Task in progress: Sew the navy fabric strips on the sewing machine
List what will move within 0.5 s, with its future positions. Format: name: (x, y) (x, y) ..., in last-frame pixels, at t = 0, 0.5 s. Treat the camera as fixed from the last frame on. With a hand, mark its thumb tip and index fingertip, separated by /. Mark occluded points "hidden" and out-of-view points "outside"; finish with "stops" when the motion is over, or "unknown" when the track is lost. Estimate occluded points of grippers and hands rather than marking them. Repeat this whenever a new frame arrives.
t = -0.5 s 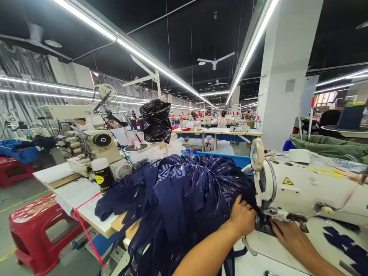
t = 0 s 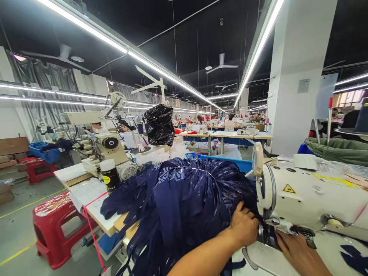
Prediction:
navy fabric strip: (266, 232) (226, 202)
left hand: (258, 229)/(254, 227) (222, 217)/(227, 212)

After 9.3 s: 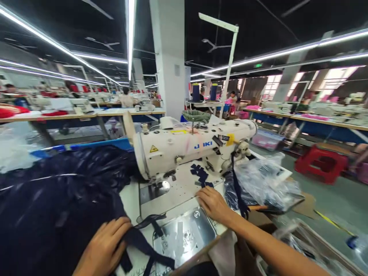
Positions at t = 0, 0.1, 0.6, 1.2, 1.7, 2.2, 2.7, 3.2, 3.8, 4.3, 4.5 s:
navy fabric strip: hidden (139, 242) (138, 242) (141, 254) (154, 242) (153, 249) (160, 204) (161, 206) (160, 202) (159, 200) (159, 199)
small navy fabric tab: hidden hidden hidden hidden hidden (175, 196) (172, 197) (165, 202) (164, 203) stops
right hand: (200, 198)/(196, 199) (201, 199)/(196, 200) (201, 200)/(195, 200) (199, 189)/(195, 191) (193, 173)/(192, 175) (178, 192)/(177, 196) (174, 198)/(174, 199) (165, 196)/(166, 201) (164, 197)/(165, 202) (168, 198)/(161, 201) (169, 195)/(160, 199)

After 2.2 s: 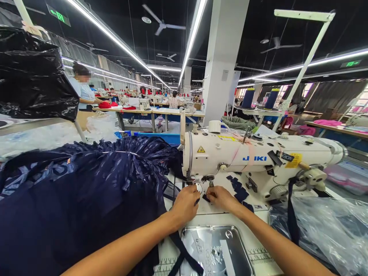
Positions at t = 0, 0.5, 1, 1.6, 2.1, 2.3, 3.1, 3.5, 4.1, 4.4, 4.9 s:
navy fabric strip: (181, 239) (192, 201) (192, 202) (192, 199) (191, 196) (191, 195) (191, 191) (190, 191) stops
small navy fabric tab: (206, 198) (204, 199) (196, 201) (195, 200) (194, 198) (194, 197) (194, 194) (193, 192) (190, 190) stops
left hand: (192, 202)/(196, 207) (187, 214)/(196, 212) (190, 217)/(195, 211) (188, 215)/(192, 214) (189, 209)/(194, 207) (189, 208)/(194, 206) (191, 200)/(195, 200) (186, 203)/(193, 203) (181, 199)/(188, 198) (181, 198)/(188, 197) (182, 196)/(191, 197)
right hand: (210, 195)/(208, 199) (205, 200)/(205, 201) (197, 195)/(197, 200) (196, 195)/(196, 200) (200, 197)/(192, 197) (200, 195)/(191, 195) (201, 193)/(192, 191) (200, 193)/(192, 192) (195, 198)/(190, 197) stops

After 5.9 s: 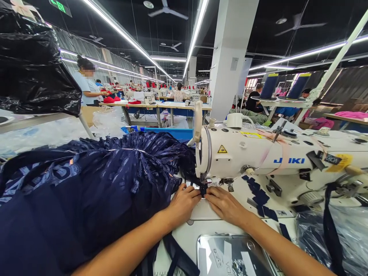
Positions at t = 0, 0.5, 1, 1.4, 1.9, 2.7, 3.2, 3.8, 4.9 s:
navy fabric strip: (202, 189) (201, 191) (201, 191) (201, 192) (201, 192) (200, 192) (168, 180) hidden hidden
navy fabric strip: hidden hidden hidden hidden hidden hidden hidden (212, 255) (204, 202)
left hand: (195, 202)/(202, 200) (193, 197)/(201, 196) (193, 195)/(192, 191) (190, 190)/(195, 184) (190, 190)/(196, 184) (194, 187)/(197, 183) (163, 181)/(169, 177) (199, 239)/(202, 253) (197, 224)/(208, 213)
right hand: (209, 200)/(204, 201) (211, 199)/(204, 194) (207, 185)/(205, 186) (210, 191)/(208, 190) (209, 191)/(208, 192) (207, 190)/(206, 190) (208, 190)/(206, 189) (240, 176)/(238, 178) (221, 199)/(221, 201)

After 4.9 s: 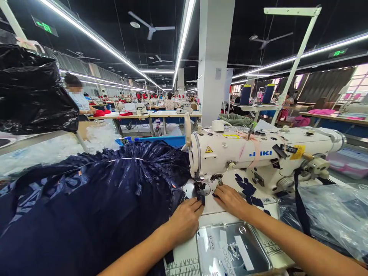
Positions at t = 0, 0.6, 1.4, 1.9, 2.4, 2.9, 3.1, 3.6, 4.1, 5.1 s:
navy fabric strip: (201, 199) (201, 199) (200, 200) (201, 197) (201, 194) (198, 191) stops
small navy fabric tab: (215, 195) (204, 199) (203, 202) (204, 199) (204, 196) (201, 192) (199, 191) (200, 189) (200, 188) (204, 191)
left hand: (196, 219)/(205, 208) (197, 218)/(202, 214) (198, 213)/(204, 211) (200, 208)/(204, 205) (200, 204)/(203, 200) (194, 205)/(202, 204) (189, 199)/(197, 199) (190, 202)/(200, 200) (190, 207)/(200, 199) (192, 194)/(193, 194)
right hand: (216, 195)/(216, 198) (204, 193)/(204, 198) (207, 199)/(203, 200) (210, 194)/(201, 193) (212, 192)/(202, 189) (208, 193)/(202, 192) (205, 197)/(201, 198) (206, 198)/(200, 199) (206, 197)/(200, 198) (201, 185)/(198, 184)

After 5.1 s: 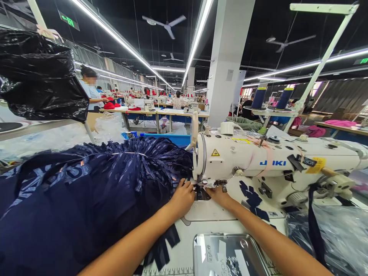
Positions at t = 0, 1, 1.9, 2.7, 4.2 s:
navy fabric strip: (200, 193) (199, 193) (199, 193) (142, 246) hidden
left hand: (193, 196)/(194, 196) (190, 192)/(195, 187) (193, 205)/(194, 202) (133, 246)/(134, 259) (191, 232)/(181, 241)
right hand: (203, 187)/(200, 187) (206, 193)/(205, 195) (206, 193)/(203, 194) unknown

